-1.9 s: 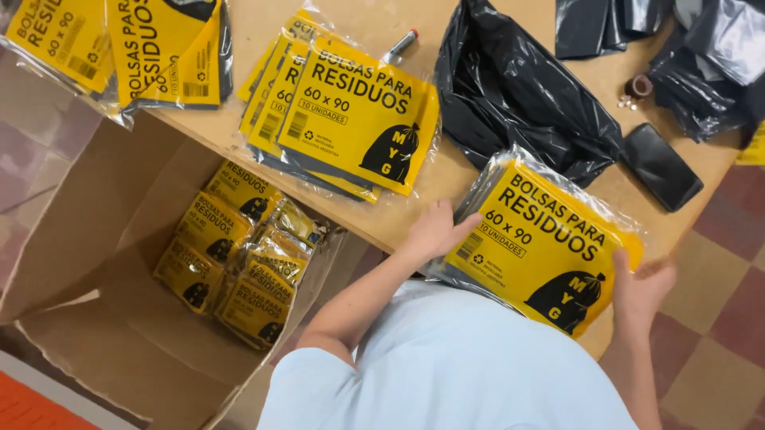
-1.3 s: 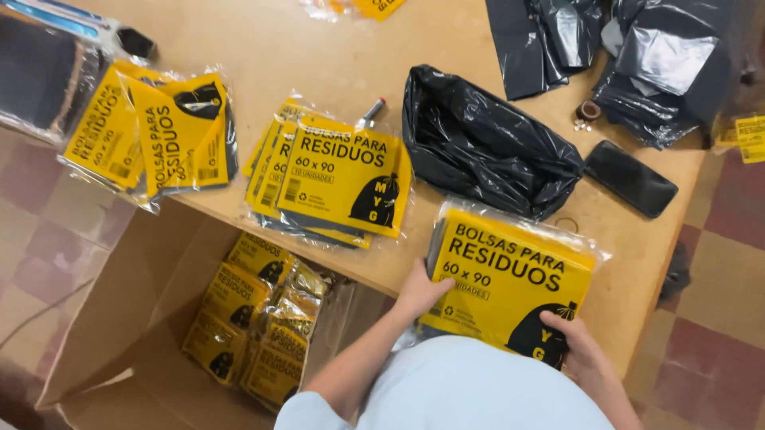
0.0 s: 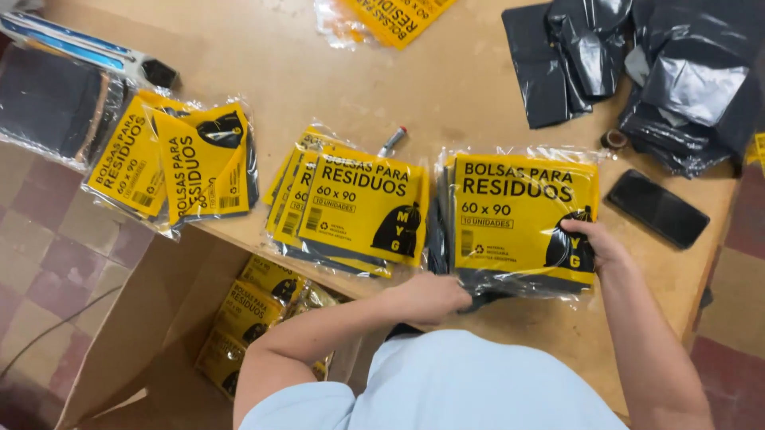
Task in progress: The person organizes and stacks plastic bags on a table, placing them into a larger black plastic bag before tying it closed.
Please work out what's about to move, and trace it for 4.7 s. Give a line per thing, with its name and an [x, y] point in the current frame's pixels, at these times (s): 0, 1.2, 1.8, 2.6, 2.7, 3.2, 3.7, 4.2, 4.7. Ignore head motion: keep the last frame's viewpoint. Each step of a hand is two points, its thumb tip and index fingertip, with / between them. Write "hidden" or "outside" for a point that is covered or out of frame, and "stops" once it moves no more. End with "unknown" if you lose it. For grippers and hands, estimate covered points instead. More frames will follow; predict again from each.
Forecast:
large black plastic bag: [460, 293] [521, 218] [506, 205] [447, 201] [451, 207] [474, 209] [490, 200] [473, 200] [503, 196]
stack of yellow bag packs: [521, 221] [535, 312] [546, 266] [510, 246] [507, 245] [488, 224] [500, 218] [502, 205] [520, 195]
left hand: [446, 304]/[451, 310] [616, 271]/[637, 229] [466, 272]/[457, 278] [490, 338]/[491, 326] [491, 337]/[501, 322] [501, 318]/[472, 323] [530, 298]/[516, 299] [550, 302]/[526, 301] [541, 274]/[525, 254]
right hand: [551, 225]/[557, 218] [554, 257]/[558, 240] [527, 233]/[539, 226] [496, 239]/[505, 229] [495, 267]/[504, 246] [556, 198]/[568, 200] [638, 127]/[617, 91] [549, 157]/[551, 142] [549, 282]/[531, 229]

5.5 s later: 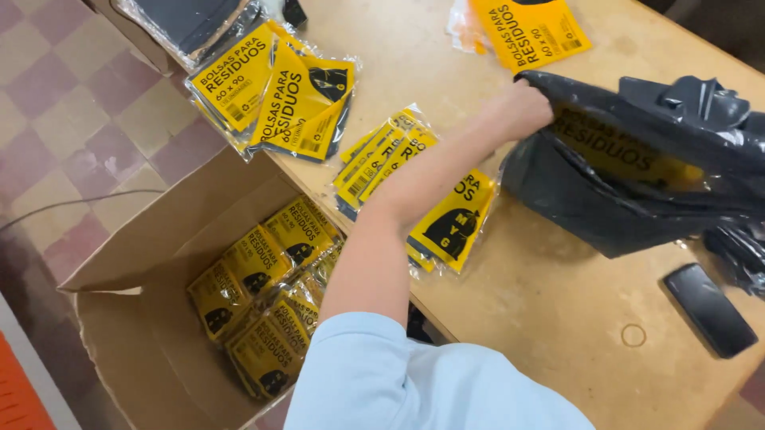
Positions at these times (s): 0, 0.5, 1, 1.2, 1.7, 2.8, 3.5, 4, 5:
large black plastic bag: [633, 173] [596, 187] stops
stack of yellow bag packs: [622, 149] [577, 181] stops
stack of yellow bag packs: [424, 197] [419, 201] [418, 199] [416, 199] [414, 211] [409, 198] [417, 187] [508, 273] [525, 306]
left hand: [536, 117]/[537, 125] [391, 180]/[370, 172] [377, 178]/[364, 169] [385, 179]/[364, 166] [382, 208]/[368, 195] [373, 174]/[349, 160] [385, 162]/[383, 152] [427, 238]/[426, 235] [409, 256]/[403, 243]

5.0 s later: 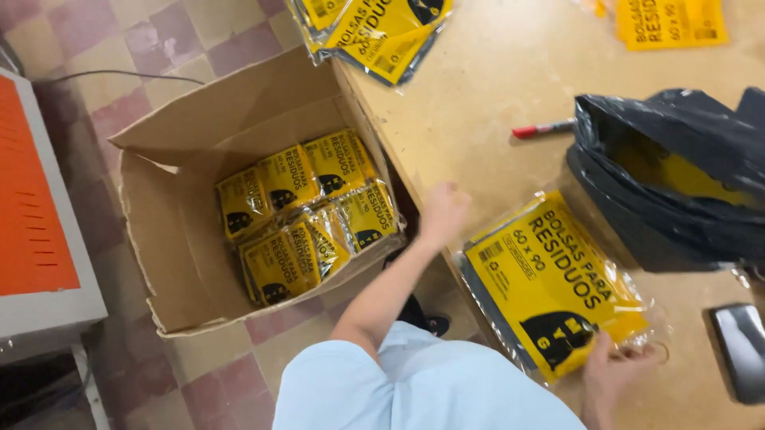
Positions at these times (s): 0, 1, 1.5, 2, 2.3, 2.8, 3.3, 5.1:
stack of yellow bag packs: [552, 287] [541, 250] stops
creased yellow bag packs: [388, 30] outside outside outside [420, 114] [409, 128] [510, 200] hidden
left hand: [461, 197]/[455, 185] outside outside outside [387, 51]/[375, 46] [353, 87]/[357, 103] [453, 152]/[463, 151] [400, 90]/[402, 95]
right hand: [607, 334]/[639, 341] [485, 168]/[496, 152] [473, 159]/[482, 144] [476, 63]/[479, 67] [474, 121]/[478, 117] [453, 91]/[453, 104] [571, 166]/[564, 198] unknown

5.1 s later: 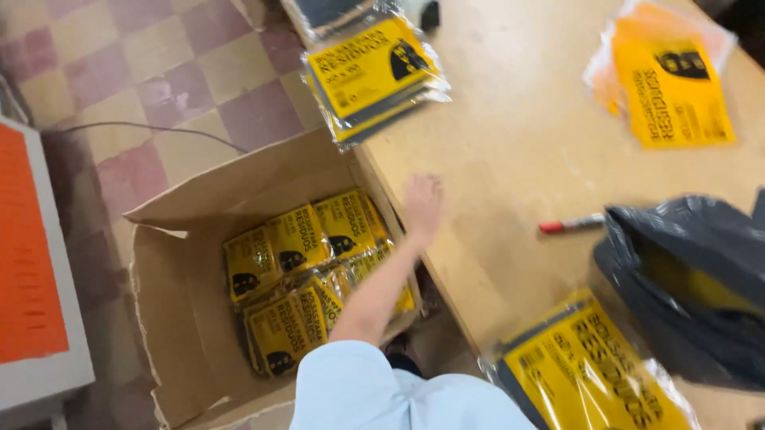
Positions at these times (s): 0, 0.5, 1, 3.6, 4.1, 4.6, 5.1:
stack of yellow bag packs: [586, 376] [586, 376] [586, 376] hidden hidden hidden [604, 407]
small bunch of yellow bag packs: [368, 69] [374, 65] [384, 21] hidden hidden hidden hidden
small bunch of yellow bag packs: hidden hidden [357, 70] [378, 81] [427, 56] [675, 349] [607, 403]
left hand: [435, 186]/[437, 190] [357, 91]/[338, 96] [383, 63]/[386, 56] [343, 100]/[340, 107] [442, 73]/[430, 72] [628, 299]/[607, 273] [565, 331]/[559, 311]

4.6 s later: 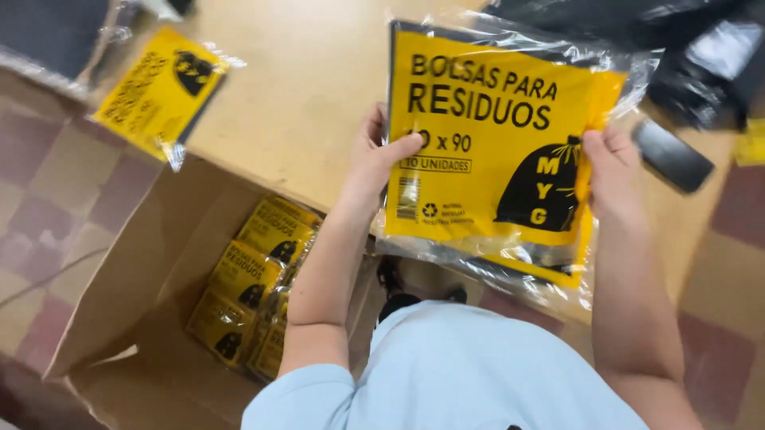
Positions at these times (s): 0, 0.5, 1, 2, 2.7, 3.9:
large black plastic bag: [586, 30] [586, 30] [586, 30] [586, 30] [586, 30] [549, 64]
stack of yellow bag packs: hidden [524, 227] [512, 218] [496, 238] [483, 228] [559, 108]
small bunch of yellow bag packs: [496, 149] [523, 222] hidden hidden hidden hidden
left hand: [423, 138]/[401, 129] [461, 193]/[449, 181] [478, 179]/[438, 178] [451, 247]/[427, 265] [439, 229]/[418, 229] [461, 60]/[464, 61]
right hand: [586, 132]/[576, 123] [593, 224]/[597, 226] [581, 212]/[574, 223] [498, 194]/[527, 177] [494, 230]/[506, 211] [576, 116]/[562, 123]

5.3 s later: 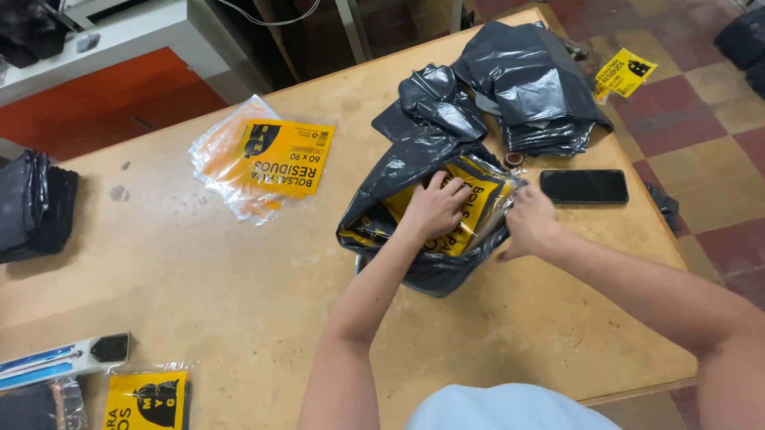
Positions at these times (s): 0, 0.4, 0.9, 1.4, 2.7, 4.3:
large black plastic bag: [424, 215] [438, 220] [475, 237] [546, 379] [514, 352] [535, 363]
stack of yellow bag packs: [452, 209] [441, 216] [454, 217] [518, 350] [516, 331] [516, 331]
left hand: [456, 210]/[466, 192] [392, 206]/[369, 157] [364, 188]/[362, 213] [427, 366]/[428, 398] [408, 272]/[410, 268] [494, 353]/[439, 344]
right hand: [498, 261]/[520, 220] [504, 247]/[489, 237] [583, 187]/[570, 180] [597, 258]/[607, 283] [497, 347]/[483, 336] [606, 395]/[600, 321]

